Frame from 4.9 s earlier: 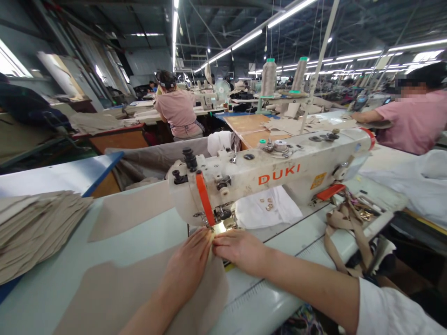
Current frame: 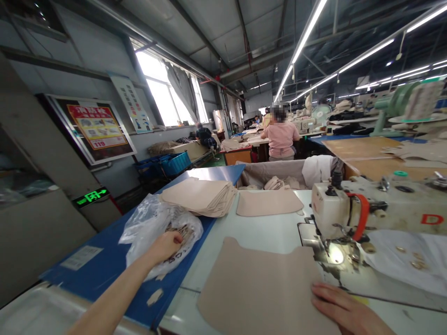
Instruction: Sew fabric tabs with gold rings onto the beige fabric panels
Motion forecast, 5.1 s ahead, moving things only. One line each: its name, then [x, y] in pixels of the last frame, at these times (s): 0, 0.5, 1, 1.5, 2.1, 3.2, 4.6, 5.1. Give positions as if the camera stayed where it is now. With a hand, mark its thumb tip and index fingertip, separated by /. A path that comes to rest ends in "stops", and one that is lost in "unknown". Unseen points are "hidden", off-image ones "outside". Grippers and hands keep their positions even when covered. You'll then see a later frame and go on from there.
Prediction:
beige fabric panel: [264, 290] [258, 290] [255, 277] stops
small beige fabric tab: hidden hidden [334, 277] [306, 245] [306, 250] [337, 278] [331, 283] [331, 287]
small gold ring: hidden hidden hidden hidden hidden [346, 278] [338, 285] [338, 288]
left hand: [176, 247]/[183, 245] [196, 233]/[192, 229] [336, 283]/[322, 274] [311, 250]/[306, 251] [308, 253]/[306, 256] [350, 284]/[338, 291] [345, 289]/[329, 287] [341, 291]/[333, 287]
right hand: [337, 316]/[310, 307] [332, 313]/[308, 304] [340, 280]/[339, 287] [409, 244]/[400, 245] [403, 242]/[394, 244] [354, 281]/[348, 278] [347, 285]/[337, 283] [340, 286]/[340, 289]

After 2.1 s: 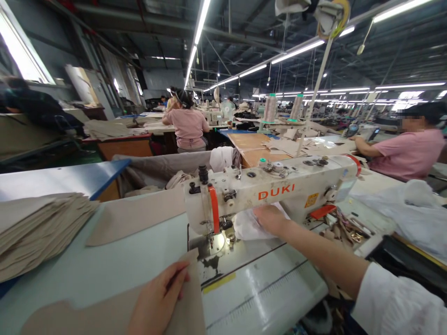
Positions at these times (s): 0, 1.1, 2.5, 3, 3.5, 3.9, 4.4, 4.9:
small beige fabric tab: [187, 265] [201, 295] [191, 310] [191, 315] [194, 320] [200, 313] [202, 310] [203, 309]
small gold ring: hidden [208, 291] [197, 309] [198, 311] [198, 318] [198, 314] [199, 309] [201, 308]
left hand: [186, 271]/[188, 272] [210, 296]/[205, 305] [199, 314]/[193, 312] [200, 312]/[198, 308] [193, 324]/[191, 326] [201, 318]/[189, 327] [202, 310]/[197, 312] [201, 311]/[198, 313]
right hand: [261, 217]/[258, 220] [214, 290]/[210, 289] [202, 306]/[200, 302] [195, 313]/[204, 305] [200, 329]/[201, 327] [208, 312]/[212, 318] [205, 311]/[214, 306] [210, 310]/[209, 316]

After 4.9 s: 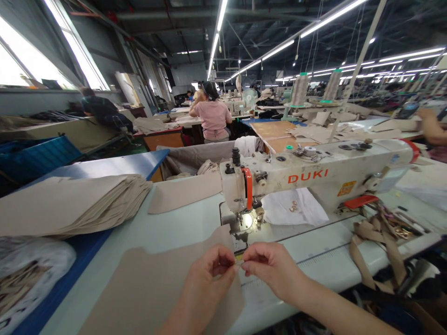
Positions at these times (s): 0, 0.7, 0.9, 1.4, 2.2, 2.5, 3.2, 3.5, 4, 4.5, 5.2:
beige fabric panel: [161, 289] [177, 291] [176, 291] [174, 295] [176, 293] [176, 292] [173, 291] [172, 291] [174, 294] [183, 278] [187, 264]
small beige fabric tab: [237, 266] [236, 244] [234, 243] [237, 243] [240, 245] hidden hidden hidden hidden hidden hidden
small gold ring: [236, 265] [232, 243] [230, 242] hidden hidden hidden hidden hidden hidden hidden hidden
left hand: [237, 268]/[234, 268] [233, 251]/[235, 237] [231, 248]/[233, 238] [235, 242]/[237, 249] [235, 241]/[238, 247] [236, 241]/[238, 247] [238, 241]/[241, 245] [239, 241]/[240, 247] [238, 243]/[241, 246] [243, 233]/[245, 236] [241, 223]/[244, 225]
right hand: [243, 268]/[243, 272] [240, 247]/[243, 247] [236, 246]/[237, 246] [238, 242]/[239, 246] [248, 263]/[245, 260] [243, 269]/[243, 268] [243, 268]/[243, 269] [244, 267]/[243, 268] [242, 257]/[240, 255] [246, 246]/[246, 244] [247, 234]/[244, 233]

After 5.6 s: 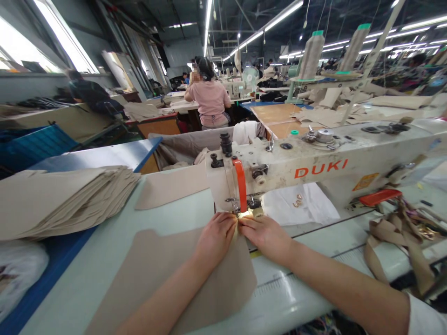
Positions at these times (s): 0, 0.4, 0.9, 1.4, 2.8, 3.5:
beige fabric panel: [175, 276] [174, 275] [180, 255] [177, 257] [177, 271] [176, 269]
right hand: [244, 236]/[239, 232] [244, 245]/[237, 238] [242, 255]/[233, 240] [240, 252]/[233, 238] [243, 246]/[239, 242] [243, 246]/[239, 241]

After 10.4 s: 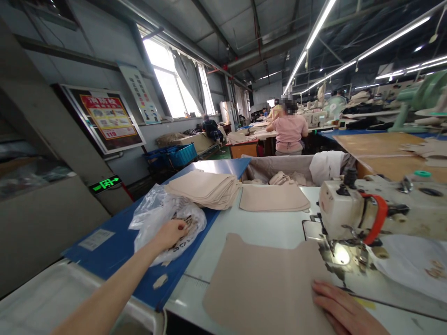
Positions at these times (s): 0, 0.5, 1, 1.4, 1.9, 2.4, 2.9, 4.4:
beige fabric panel: hidden [263, 284] [275, 254] stops
small beige fabric tab: hidden hidden [320, 252] [323, 254] [322, 252] [322, 250] [323, 252] [341, 288]
small gold ring: hidden hidden hidden hidden hidden [425, 261] [421, 255] [344, 286]

